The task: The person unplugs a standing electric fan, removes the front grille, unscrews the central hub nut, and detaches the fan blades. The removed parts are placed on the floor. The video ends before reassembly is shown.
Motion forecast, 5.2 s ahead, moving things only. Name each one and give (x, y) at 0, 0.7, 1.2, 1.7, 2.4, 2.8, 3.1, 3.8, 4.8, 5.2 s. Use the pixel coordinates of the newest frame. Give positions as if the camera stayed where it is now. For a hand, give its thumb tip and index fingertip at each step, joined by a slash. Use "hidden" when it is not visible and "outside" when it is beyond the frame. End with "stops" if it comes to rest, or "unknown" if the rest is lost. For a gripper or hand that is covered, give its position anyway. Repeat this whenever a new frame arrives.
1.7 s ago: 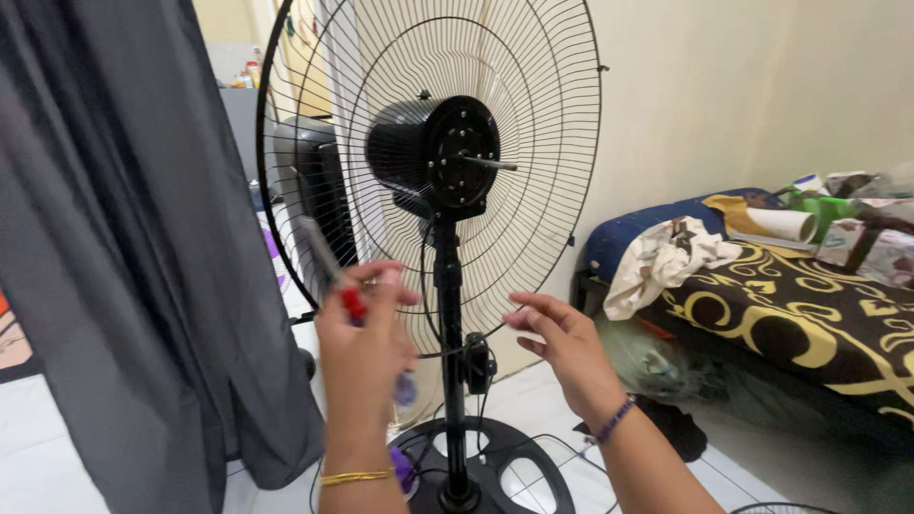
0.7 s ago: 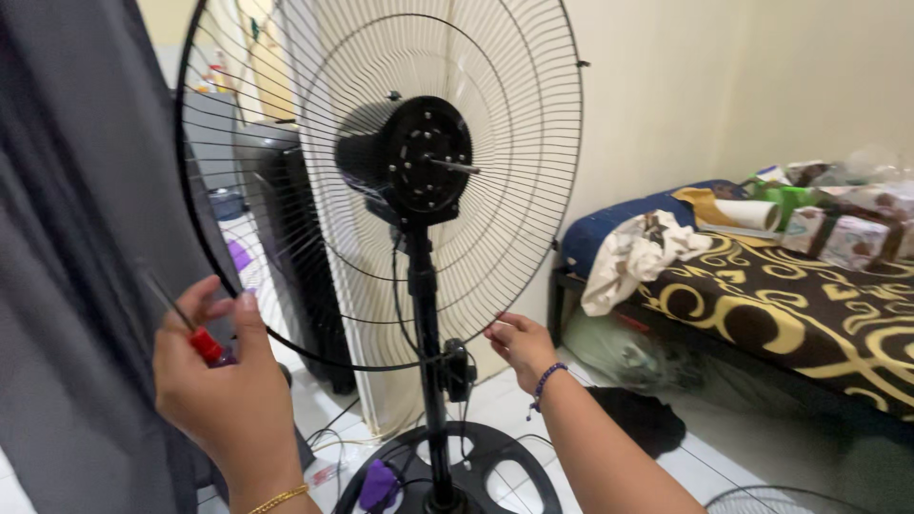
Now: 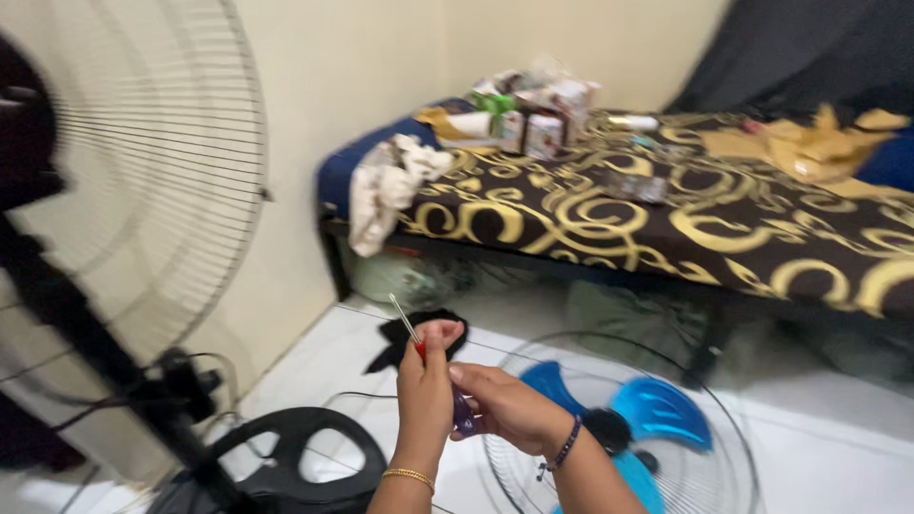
red and purple screwdriver: (433, 364) (656, 405) (634, 464) (655, 499) (647, 443) (635, 419) (670, 361) (645, 338) (593, 318) (594, 319)
blue three-blade fan propeller: (606, 431) (606, 431) (606, 431) (587, 421) (553, 361) (547, 338) (553, 332) (551, 322) (551, 330) (550, 330)
left hand: (430, 327)/(451, 329) (579, 367)/(592, 361) (555, 404)/(568, 394) (528, 398)/(537, 390) (551, 382)/(547, 386) (542, 358)/(540, 347) (545, 350)/(546, 339) (551, 341)/(544, 325) (549, 330)/(539, 310) (551, 330)/(542, 310)
right hand: (456, 369)/(438, 390) (635, 398)/(630, 416) (617, 476)/(632, 490) (629, 506)/(633, 504) (617, 458)/(615, 453) (611, 429)/(609, 433) (639, 360)/(633, 371) (636, 350)/(633, 365) (602, 335)/(609, 321) (601, 335)/(609, 321)

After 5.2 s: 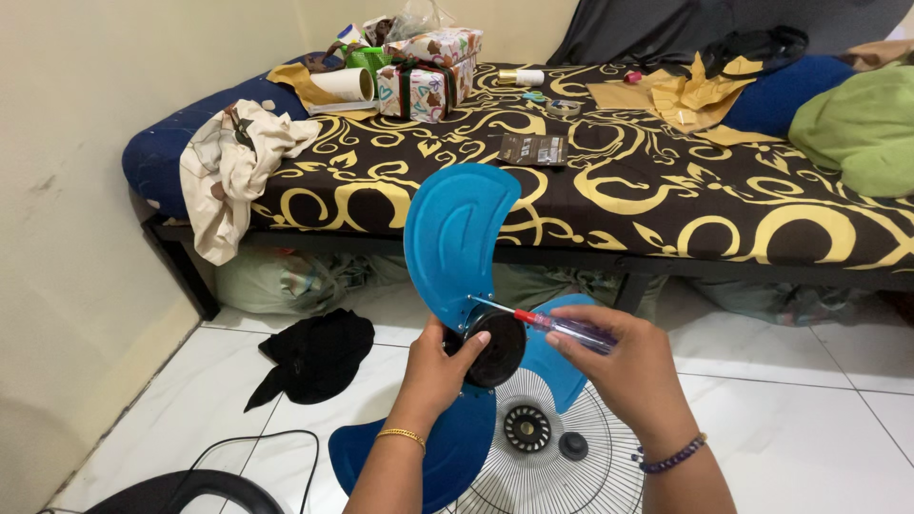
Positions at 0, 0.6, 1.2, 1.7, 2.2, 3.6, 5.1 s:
right hand: (550, 340)/(556, 318) (547, 334)/(551, 322) (543, 335)/(545, 309) (538, 335)/(538, 305) (536, 332)/(545, 312) stops

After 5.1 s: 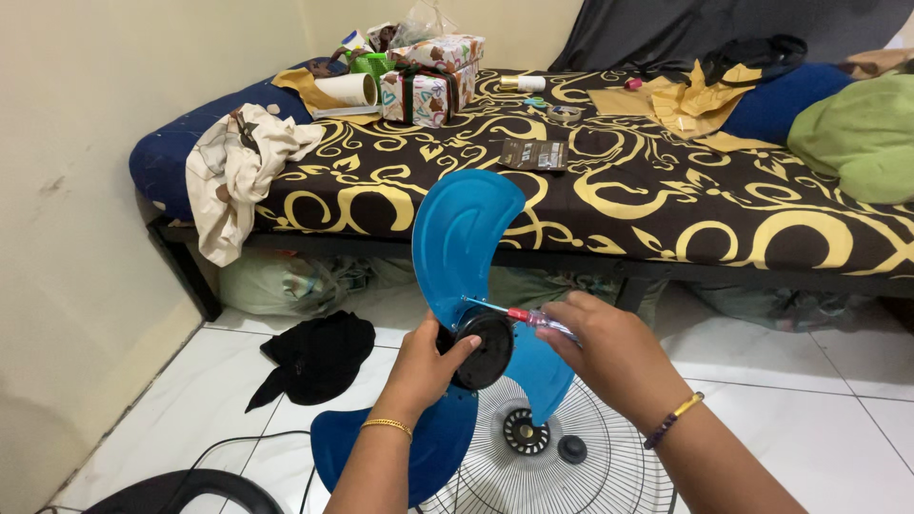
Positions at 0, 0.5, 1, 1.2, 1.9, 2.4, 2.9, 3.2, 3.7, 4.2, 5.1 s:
red and purple screwdriver: (524, 316) (527, 309) (530, 311) (523, 311) (527, 303) (530, 298) (536, 302) (539, 304) (534, 298) stops
left hand: (477, 340)/(462, 310) (477, 339)/(463, 307) (465, 308)/(460, 304) (455, 302)/(447, 311) (461, 302)/(454, 319) (465, 292)/(459, 298) stops
right hand: (542, 335)/(544, 316) (551, 331)/(535, 298) (542, 330)/(549, 313) (537, 333)/(539, 315) (542, 321)/(549, 302) (547, 329)/(550, 300) (546, 330)/(559, 301) (545, 322)/(561, 312) (542, 325)/(550, 295) (545, 325)/(550, 295) (550, 324)/(560, 305)

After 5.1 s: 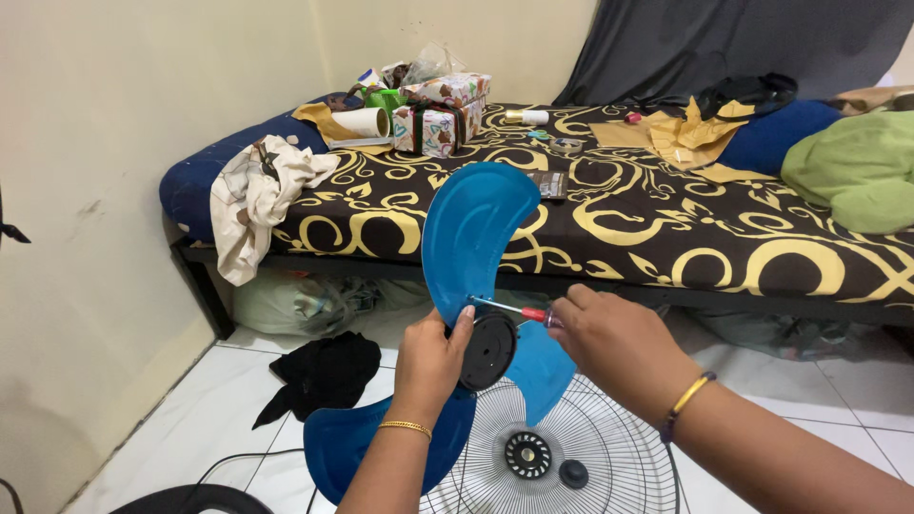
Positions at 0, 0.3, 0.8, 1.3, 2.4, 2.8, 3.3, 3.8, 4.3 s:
red and purple screwdriver: (536, 314) (530, 310) (535, 314) (534, 317) (550, 316) (550, 321) (567, 364) (542, 461) (528, 485)
blue three-blade fan propeller: (481, 350) (482, 351) (482, 351) (481, 352) (493, 340) (495, 347) (438, 368) (395, 384) (396, 385)
left hand: (470, 309)/(464, 315) (471, 310)/(463, 321) (470, 310)/(465, 318) (470, 307)/(465, 318) (485, 301)/(476, 302) (485, 305)/(479, 311) (426, 335)/(411, 351) (377, 355)/(371, 363) (379, 354)/(374, 357)
right hand: (551, 340)/(560, 322) (562, 331)/(555, 312) (554, 342)/(554, 311) (551, 343)/(559, 318) (561, 344)/(554, 304) (557, 346)/(557, 318) (570, 383)/(573, 364) (552, 471)/(554, 464) (537, 491)/(536, 478)

